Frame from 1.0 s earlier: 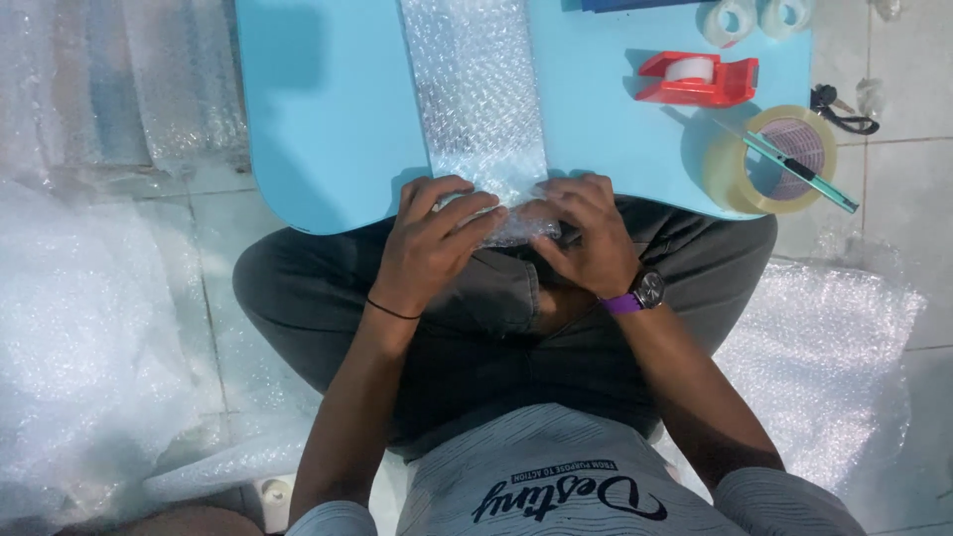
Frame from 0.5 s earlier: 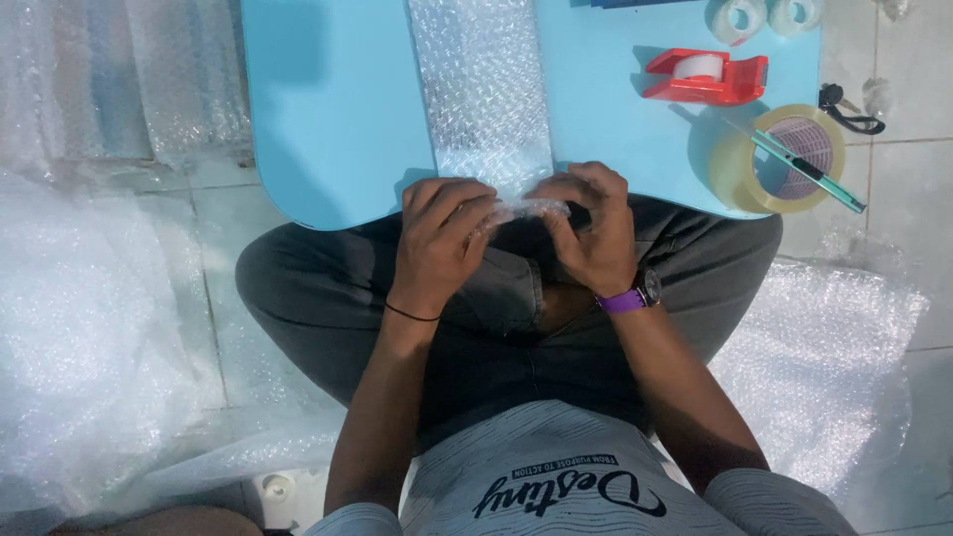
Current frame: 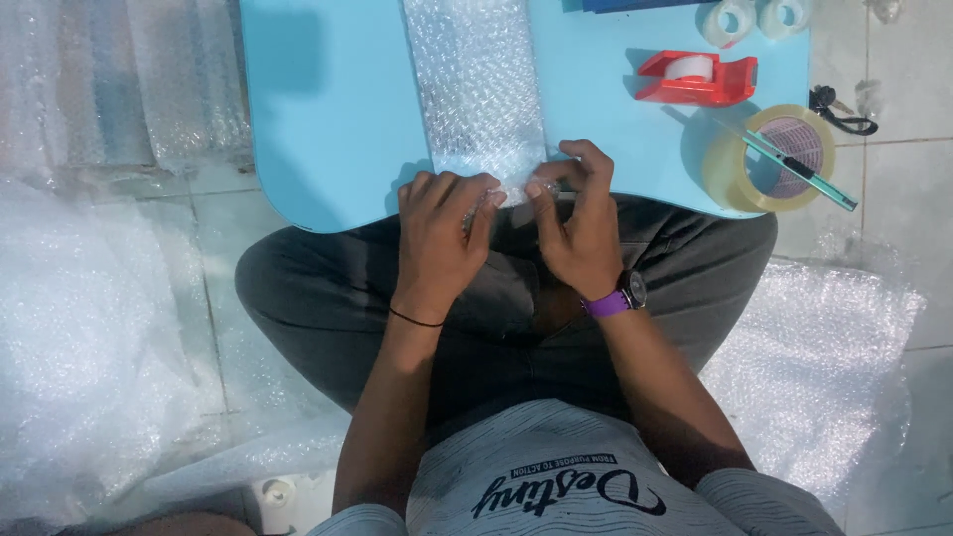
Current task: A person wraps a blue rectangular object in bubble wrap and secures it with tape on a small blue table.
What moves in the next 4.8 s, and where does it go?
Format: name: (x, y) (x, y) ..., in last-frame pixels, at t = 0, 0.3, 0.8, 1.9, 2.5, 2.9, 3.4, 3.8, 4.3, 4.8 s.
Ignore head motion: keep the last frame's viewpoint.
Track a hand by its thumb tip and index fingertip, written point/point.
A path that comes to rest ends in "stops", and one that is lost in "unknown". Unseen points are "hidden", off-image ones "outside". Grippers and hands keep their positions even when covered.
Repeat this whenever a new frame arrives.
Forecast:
left hand: (502, 199)/(501, 177) (500, 191)/(493, 187) (479, 169)/(471, 150) (526, 234)/(535, 179) (522, 238)/(533, 183) stops
right hand: (536, 183)/(565, 143) (539, 171)/(564, 132) (534, 163)/(556, 113) (556, 134)/(566, 99) (513, 172)/(520, 161) (512, 179)/(515, 160) (520, 187)/(533, 172) (519, 189)/(529, 174) (517, 186)/(515, 160) (514, 179)/(510, 104)

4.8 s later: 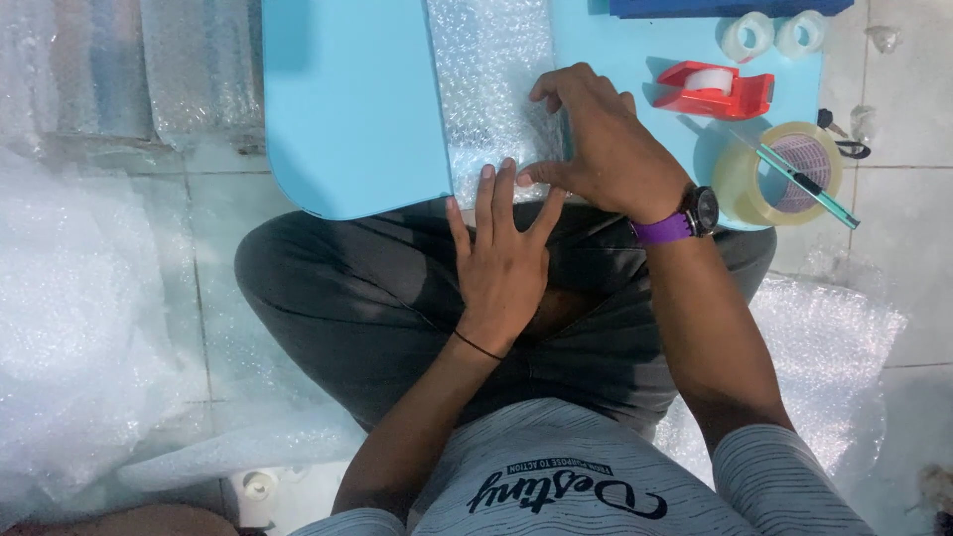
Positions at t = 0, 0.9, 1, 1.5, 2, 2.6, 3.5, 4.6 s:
bubble-wrapped blue rectangular package: (493, 86) (496, 81) (496, 84) (512, 83) (512, 94) (534, 117) (477, 103) (466, 98)
left hand: (531, 241)/(556, 184) (547, 253)/(541, 184) (539, 257)/(532, 193) (539, 19)/outside (560, 53)/outside (392, 56)/outside (405, 121)/(372, 57) (462, 114)/(451, 59)
right hand: (534, 177)/(537, 101) (545, 121)/(573, 86) (581, 117)/(595, 98) (517, 236)/(510, 173) (509, 235)/(502, 182) (581, 223)/(571, 190) (560, 122)/(574, 75) (467, 111)/(475, 56)

